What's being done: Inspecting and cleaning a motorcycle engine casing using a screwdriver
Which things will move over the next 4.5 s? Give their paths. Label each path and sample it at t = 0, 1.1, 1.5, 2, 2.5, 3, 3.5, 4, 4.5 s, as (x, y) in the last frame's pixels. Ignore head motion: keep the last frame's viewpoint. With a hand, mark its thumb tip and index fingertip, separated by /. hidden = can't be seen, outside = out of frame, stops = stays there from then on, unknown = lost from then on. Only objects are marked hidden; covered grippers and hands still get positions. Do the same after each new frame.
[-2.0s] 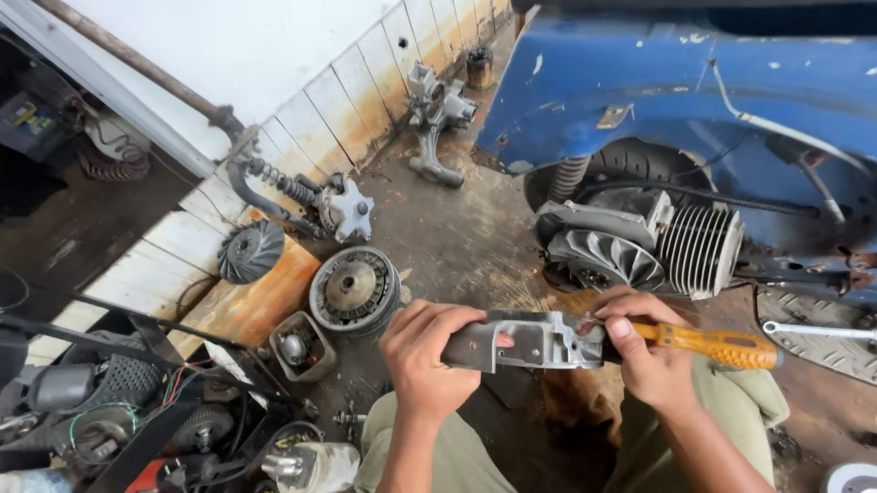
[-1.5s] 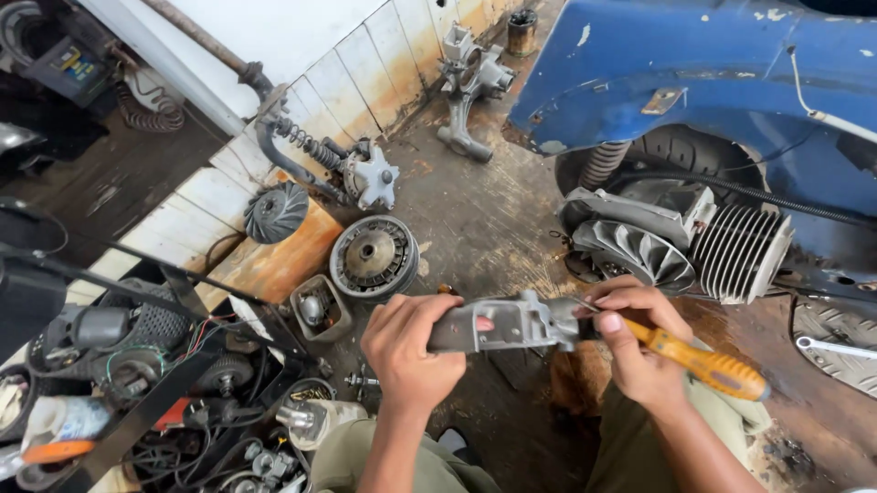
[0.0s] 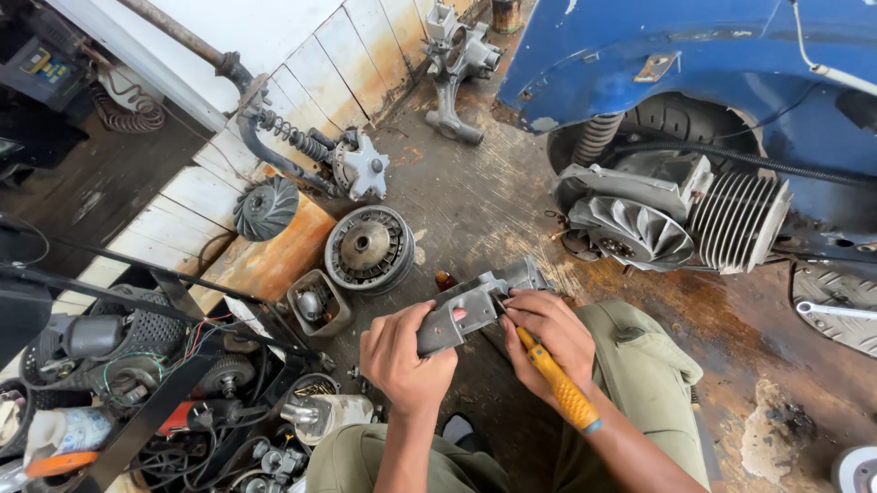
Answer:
silver aluminium engine casing: (482, 301) (484, 302) (483, 301) (502, 303) (501, 310) (502, 314) (493, 310) (469, 305) (464, 305)
yellow-handled screwdriver: (554, 377) (553, 375) (551, 381) (557, 399) (567, 408) (562, 410) (564, 403) (584, 358) (579, 357)
left hand: (436, 319)/(432, 306) (431, 327)/(432, 304) (446, 312)/(423, 306) (461, 313)/(431, 303) (460, 318)/(436, 309) (462, 321)/(437, 311) (451, 317)/(427, 308) (438, 312)/(411, 308) (434, 312)/(407, 306)
right hand: (504, 321)/(509, 315) (507, 317)/(510, 311) (501, 323)/(506, 317) (514, 333)/(522, 324) (519, 332)/(534, 336) (520, 336)/(531, 336) (518, 329)/(530, 331) (540, 310)/(552, 306) (526, 313)/(535, 308)

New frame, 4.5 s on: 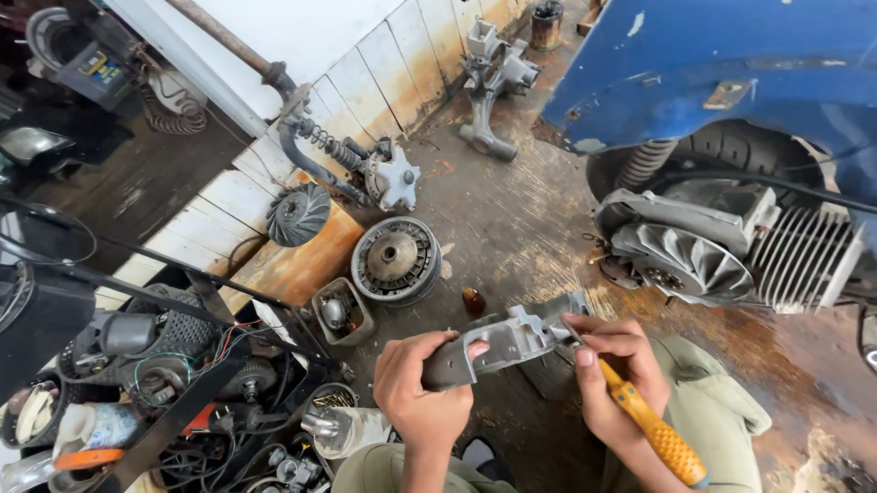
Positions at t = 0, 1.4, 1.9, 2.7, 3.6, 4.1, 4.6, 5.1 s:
yellow-handled screwdriver: (636, 408) (606, 417) (606, 416) (605, 424) (596, 426) (596, 429) (637, 438) (617, 437)
right hand: (576, 354)/(586, 349) (544, 361)/(551, 358) (542, 362)/(551, 366) (545, 367)/(558, 372) (542, 363)/(554, 364) (546, 355)/(556, 359) (580, 377)/(591, 387) (556, 384)/(566, 383)

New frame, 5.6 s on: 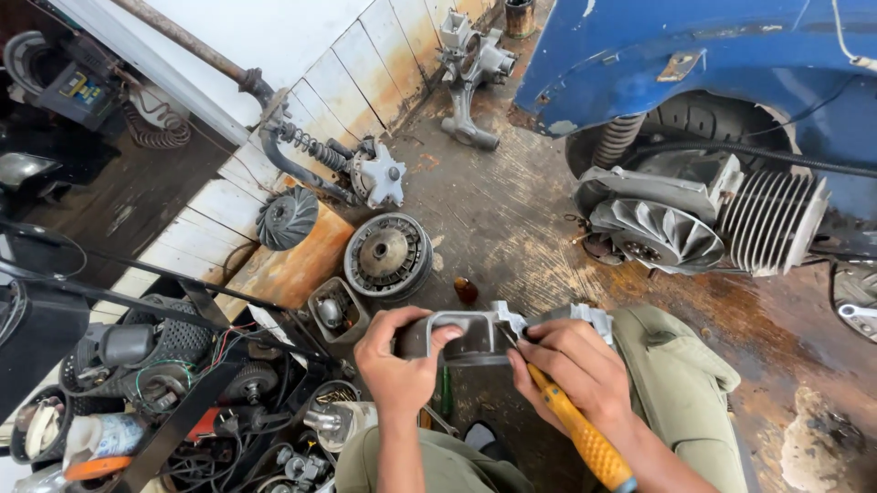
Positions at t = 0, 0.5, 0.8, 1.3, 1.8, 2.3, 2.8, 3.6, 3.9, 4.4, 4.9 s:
silver aluminium engine casing: (493, 337) (487, 335) (490, 337) (475, 340) (487, 341) (505, 312) (516, 314) stops
yellow-handled screwdriver: (570, 416) (613, 394) (597, 412) (580, 415) (594, 401) (590, 389) (580, 402) (574, 403) (580, 402) (582, 401) (576, 414)
left hand: (457, 329)/(426, 316) (462, 327)/(434, 312) (462, 327)/(441, 312) (460, 313)/(443, 297) (456, 313)/(447, 294) (466, 296)/(447, 303) (473, 305)/(453, 311) (471, 305)/(452, 311) (473, 306)/(454, 312) (473, 309)/(454, 316) (479, 312)/(456, 316)
right hand: (513, 355)/(521, 352) (548, 366)/(550, 355) (539, 370)/(544, 356) (523, 374)/(531, 358) (537, 362)/(549, 354) (541, 333)/(544, 331) (537, 336)/(543, 336) (533, 335)/(538, 337) (534, 333)/(541, 339) (534, 335)/(540, 337) (533, 346)/(544, 355)

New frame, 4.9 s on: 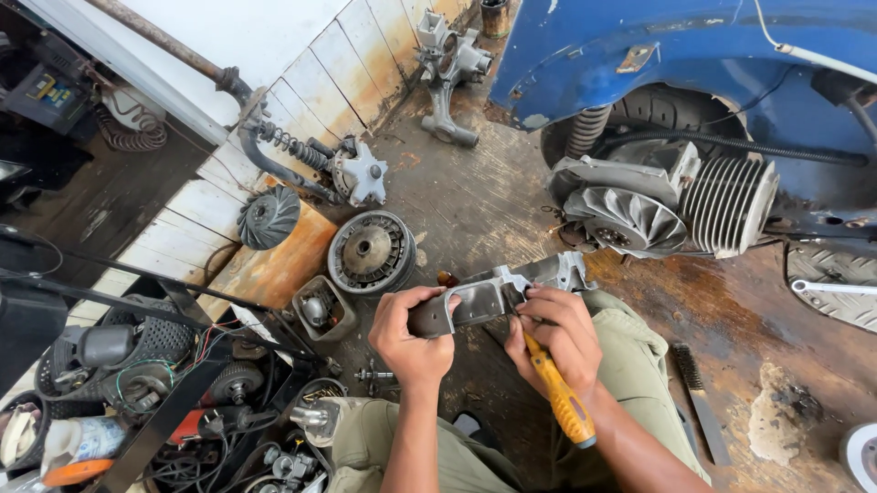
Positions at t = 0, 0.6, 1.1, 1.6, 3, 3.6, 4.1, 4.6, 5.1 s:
silver aluminium engine casing: (496, 292) (495, 296) (498, 293) (498, 294) (501, 292) (497, 291) (490, 295) (495, 297) (457, 288)
yellow-handled screwdriver: (552, 381) (561, 376) (560, 384) (558, 384) (550, 386) (545, 384) (582, 365) (619, 362) (561, 306)
left hand: (459, 290)/(437, 295) (460, 291)/(438, 299) (462, 293)/(439, 297) (461, 292)/(439, 297) (455, 290)/(436, 293) (460, 290)/(438, 293) (447, 302)/(431, 294) (457, 304)/(437, 293) (402, 260)/(395, 248)
right hand: (511, 318)/(522, 327) (518, 314)/(531, 328) (520, 317)/(535, 338) (516, 321)/(532, 341) (508, 317)/(525, 337) (511, 317)/(524, 332) (524, 324)/(538, 327) (575, 320)/(585, 318) (509, 285)/(508, 254)

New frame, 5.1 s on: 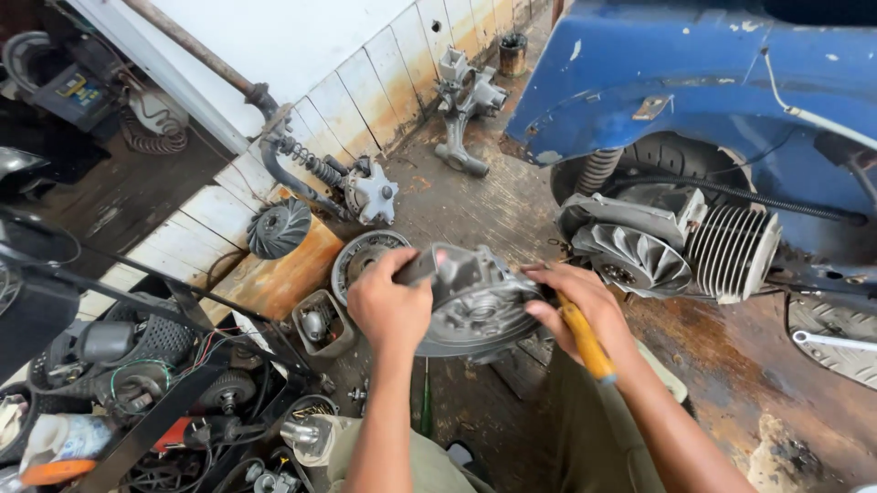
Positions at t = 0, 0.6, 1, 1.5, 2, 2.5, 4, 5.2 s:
silver aluminium engine casing: (474, 304) (476, 310) (480, 317) (488, 314) (488, 320) (490, 327) (456, 311) (460, 315)
yellow-handled screwdriver: (580, 331) (583, 298) (589, 298) (594, 297) (594, 296) (593, 291) (590, 295) (562, 315)
left hand: (420, 272)/(415, 259) (311, 279)/(337, 259) (394, 324)/(421, 298) (392, 321)/(428, 294) (410, 327)/(431, 298) (446, 341)/(437, 313) (399, 312)/(401, 302) (401, 300)/(412, 301)
right hand: (528, 305)/(528, 274) (538, 268)/(534, 283) (543, 270)/(540, 285) (546, 270)/(547, 285) (542, 271)/(544, 287) (533, 271)/(536, 282) (556, 264)/(544, 268) (526, 291)/(521, 288)

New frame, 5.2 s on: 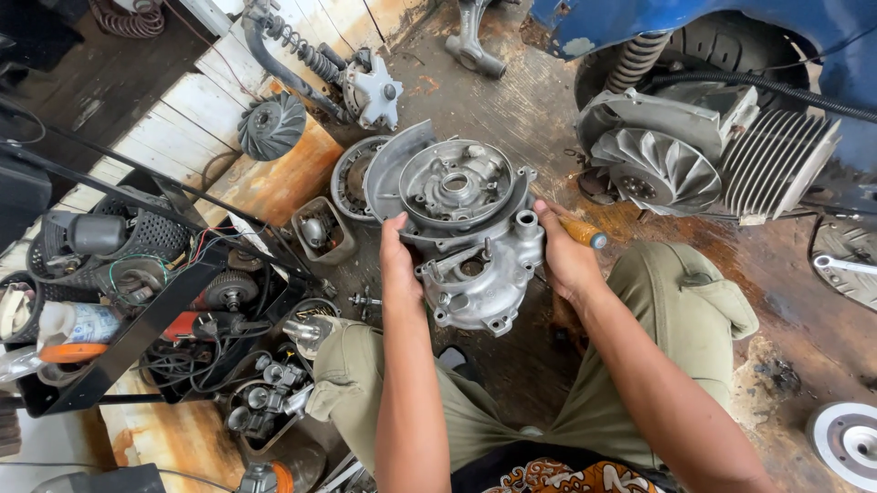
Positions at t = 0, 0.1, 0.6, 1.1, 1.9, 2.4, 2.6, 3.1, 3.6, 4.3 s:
silver aluminium engine casing: (463, 226) (463, 226) (473, 237) (479, 238) (505, 208) (509, 229) (502, 228) (501, 231) (515, 246) (507, 250)
yellow-handled screwdriver: (573, 227) (574, 227) (593, 223) (580, 219) (558, 122) (532, 156) (530, 168) (526, 183) (524, 189) (506, 205)
left hand: (401, 209)/(413, 212) (400, 209)/(412, 211) (398, 207)/(416, 212) (407, 214)/(423, 224) (422, 233)/(489, 235) (490, 218)/(454, 205) (536, 246)/(457, 209) (523, 245)/(478, 205) (497, 210)/(466, 208) (536, 248)/(481, 233)
right hand: (537, 200)/(530, 198) (537, 200)/(531, 197) (534, 191)/(539, 182) (544, 201)/(546, 213) (504, 132)/(511, 105) (495, 169)/(494, 146) (487, 181)/(487, 158) (500, 186)/(495, 168) (498, 190)/(492, 174) (476, 201)/(471, 202)

